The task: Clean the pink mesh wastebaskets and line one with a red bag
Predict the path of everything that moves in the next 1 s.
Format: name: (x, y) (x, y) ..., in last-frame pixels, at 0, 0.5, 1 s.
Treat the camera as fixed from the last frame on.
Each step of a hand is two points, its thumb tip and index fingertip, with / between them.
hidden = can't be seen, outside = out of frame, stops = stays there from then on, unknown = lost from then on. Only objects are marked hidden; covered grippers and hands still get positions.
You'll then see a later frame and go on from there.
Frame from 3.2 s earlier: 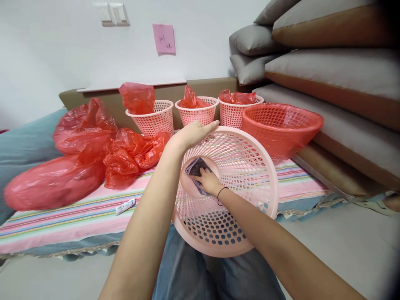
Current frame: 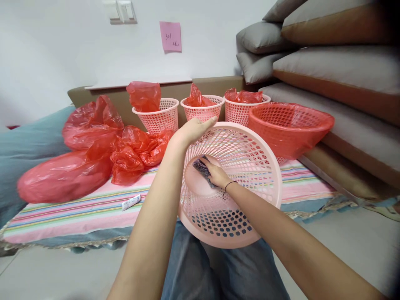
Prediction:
dark purple cleaning cloth: (204, 170) (203, 168) (197, 177)
right hand: (209, 174)/(199, 159) (203, 176)/(202, 168) (195, 182)/(189, 177)

